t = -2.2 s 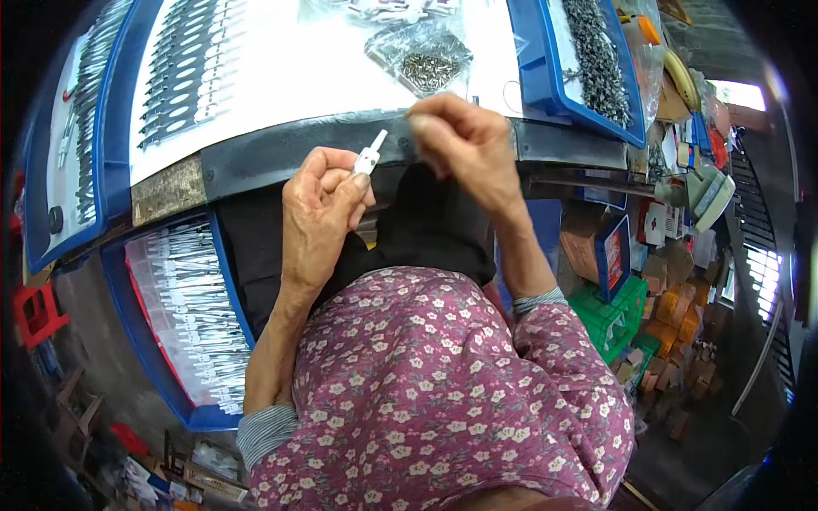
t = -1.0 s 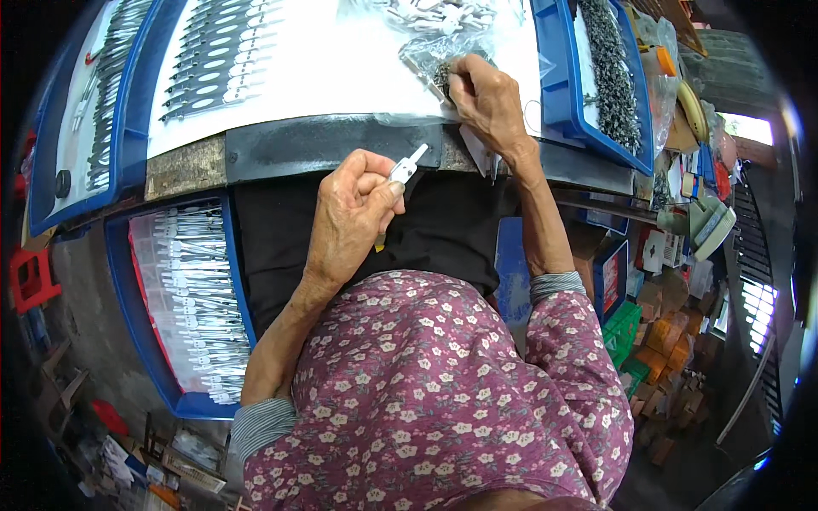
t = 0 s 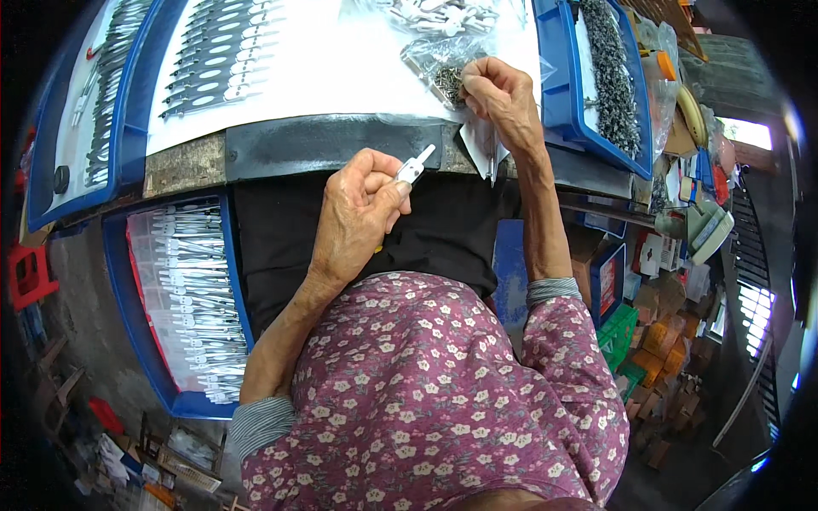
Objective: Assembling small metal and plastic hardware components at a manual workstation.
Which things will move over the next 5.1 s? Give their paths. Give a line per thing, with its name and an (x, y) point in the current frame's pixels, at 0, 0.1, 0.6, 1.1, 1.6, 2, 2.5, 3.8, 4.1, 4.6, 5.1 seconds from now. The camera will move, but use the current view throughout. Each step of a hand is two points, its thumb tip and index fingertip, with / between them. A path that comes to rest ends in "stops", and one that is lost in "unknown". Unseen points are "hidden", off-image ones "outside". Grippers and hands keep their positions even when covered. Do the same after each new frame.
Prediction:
metal drawing compass with white head: (408, 175) (407, 176) (408, 176) (407, 176) (399, 175) (395, 176) (397, 180) (410, 198) (408, 199) (362, 208) (293, 40)
left hand: (404, 182)/(404, 180) (405, 184)/(404, 180) (406, 187)/(403, 182) (406, 186)/(404, 183) (400, 183)/(395, 181) (394, 180)/(390, 177) (398, 186)/(393, 180) (412, 189)/(408, 202) (412, 193)/(409, 205) (362, 198)/(363, 194) (289, 102)/(282, 53)
right hand: (466, 78)/(461, 84) (466, 81)/(461, 84) (466, 78)/(462, 81) (465, 86)/(459, 80) (423, 175)/(423, 150) (419, 177)/(415, 152) (424, 178)/(417, 155) (429, 178)/(412, 182) (429, 185)/(412, 188) (383, 204)/(362, 186) (324, 50)/(317, 39)

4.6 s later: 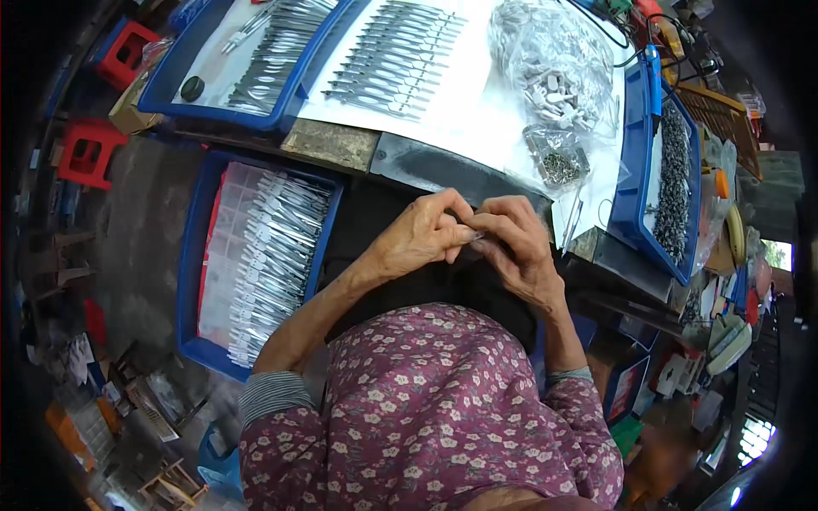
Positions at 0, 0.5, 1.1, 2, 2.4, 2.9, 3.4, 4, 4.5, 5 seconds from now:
metal drawing compass with white head: (470, 236) (450, 88) outside (419, 8) stops
plain metal compass leg: hidden hidden hidden hidden hidden hidden hidden (233, 69) (304, 52) (426, 149)
left hand: (473, 228)/(471, 227) (447, 136)/(459, 99) (455, 151)/(459, 129) (457, 152)/(461, 127) (436, 132)/(442, 115) (239, 86)/(242, 78) (231, 93)/(231, 88) (200, 68)/(198, 70) (260, 50)/(272, 35) (423, 120)/(429, 113)
right hand: (484, 240)/(476, 220) (477, 108)/(477, 98) (461, 6)/(464, 6) (456, 18)/(454, 10) (469, 10)/outside (555, 97)/(546, 77) (559, 206)/(550, 194) (585, 194)/(581, 181) (584, 132)/(582, 124) (594, 168)/(592, 158)

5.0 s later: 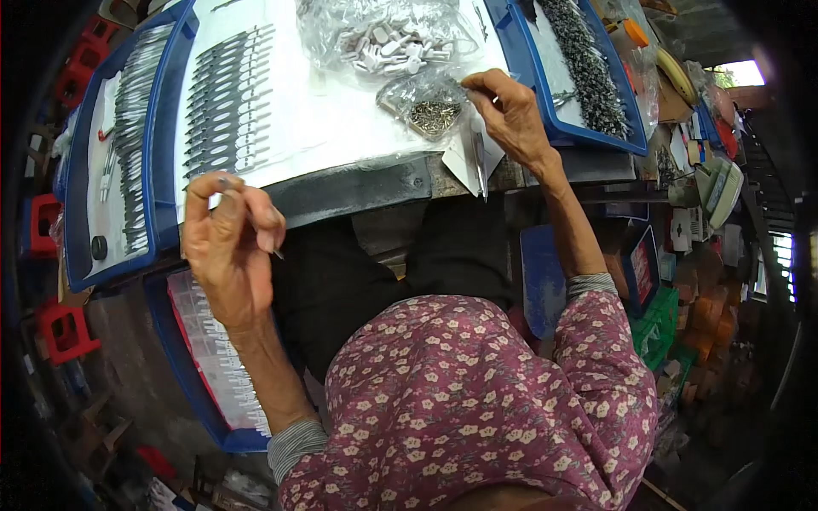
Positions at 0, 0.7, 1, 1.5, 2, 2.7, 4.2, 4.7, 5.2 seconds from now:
plain metal compass leg: (249, 217) (327, 214) (329, 220) (336, 213) (344, 213) (338, 220) (369, 227) (373, 232) (376, 238)
left hand: (226, 198)/(233, 182) (308, 190)/(336, 176) (314, 197)/(329, 184) (327, 197)/(338, 182) (336, 198)/(345, 187) (339, 201)/(350, 190) (359, 193)/(360, 192) (362, 196)/(363, 194) (369, 202)/(372, 204)
right hand: (473, 93)/(466, 84) (491, 117)/(487, 108) (486, 119)/(483, 110) (562, 87)/(556, 76) (549, 102)/(536, 83) (575, 84)/(567, 73) unknown

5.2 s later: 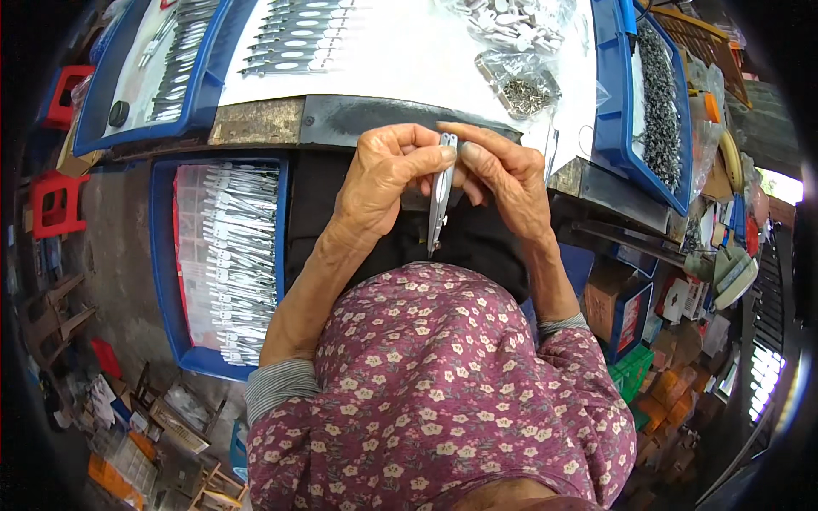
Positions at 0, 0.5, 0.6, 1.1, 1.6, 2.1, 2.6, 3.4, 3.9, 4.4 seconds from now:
plain metal compass leg: (437, 189) (448, 178) (464, 152) (453, 151) (447, 142) (439, 139) (439, 144) (442, 170) hidden hidden
metal compass leg with clamp tip: (445, 194) (453, 181) (470, 153) (463, 149) (458, 141) (453, 135) (453, 142) (447, 173) hidden hidden
white plastic compass head: hidden hidden hidden hidden (511, 19) (465, 126) (493, 126) (471, 164) (438, 247) (434, 295)
left hand: (446, 150)/(445, 154) (469, 170)/(471, 170) (472, 159)/(469, 153) (464, 157)/(455, 147) (456, 148)/(453, 139) (461, 142)/(457, 129) (458, 151)/(449, 142) (449, 181)/(440, 169) (420, 255)/(422, 242) (427, 301)/(422, 287)
right hand: (460, 154)/(445, 128) (476, 155)/(467, 151) (477, 145)/(469, 138) (492, 31)/(488, 14) (501, 18)/(500, 1) (456, 159)/(448, 137) (492, 138)/(485, 113) (476, 173)/(469, 148) (450, 252)/(442, 235) (440, 304)/(437, 287)

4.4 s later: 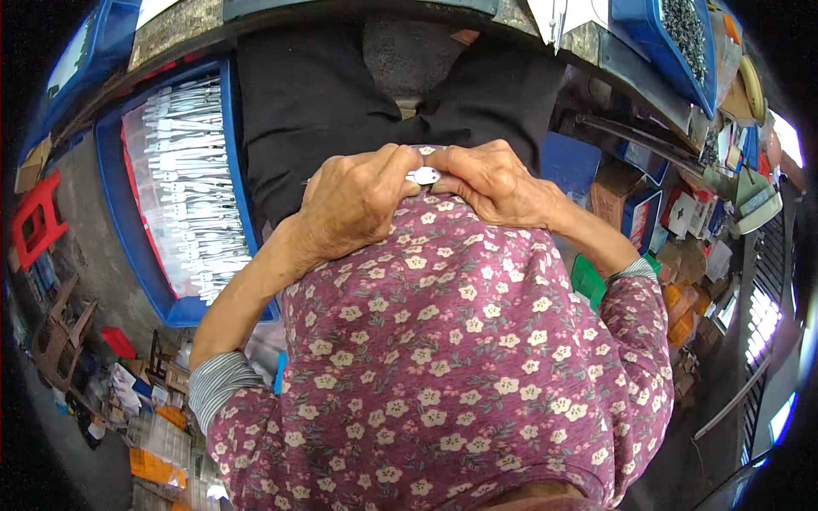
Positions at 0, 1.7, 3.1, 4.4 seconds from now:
white plastic compass head: (426, 176) (434, 182) (434, 164) (460, 63)
left hand: (417, 186)/(410, 167) (421, 191)/(415, 179) (419, 172)/(414, 163) (453, 78)/(444, 63)
right hand: (435, 188)/(429, 166) (440, 195)/(437, 178) (445, 174)/(437, 159) outside

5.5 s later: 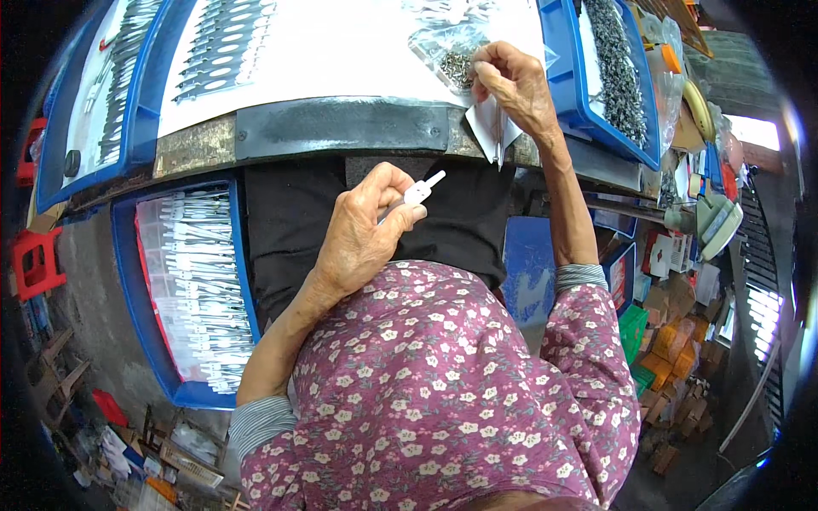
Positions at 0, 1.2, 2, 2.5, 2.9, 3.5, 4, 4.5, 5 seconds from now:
plain metal compass leg: (387, 211) hidden hidden hidden (380, 238) (386, 236) stops
white plastic compass head: (419, 192) (394, 173) (403, 195) (405, 202) (408, 208) (415, 209) stops
left hand: (416, 208)/(411, 196) (390, 189)/(388, 183) (394, 203)/(397, 202) (401, 205)/(396, 211) (402, 208)/(397, 220) stops
right hand: (478, 66)/(476, 69) (409, 180)/(412, 177) (414, 196)/(402, 180) (417, 195)/(401, 193) (418, 198)/(405, 198) (424, 201)/(413, 198) stops

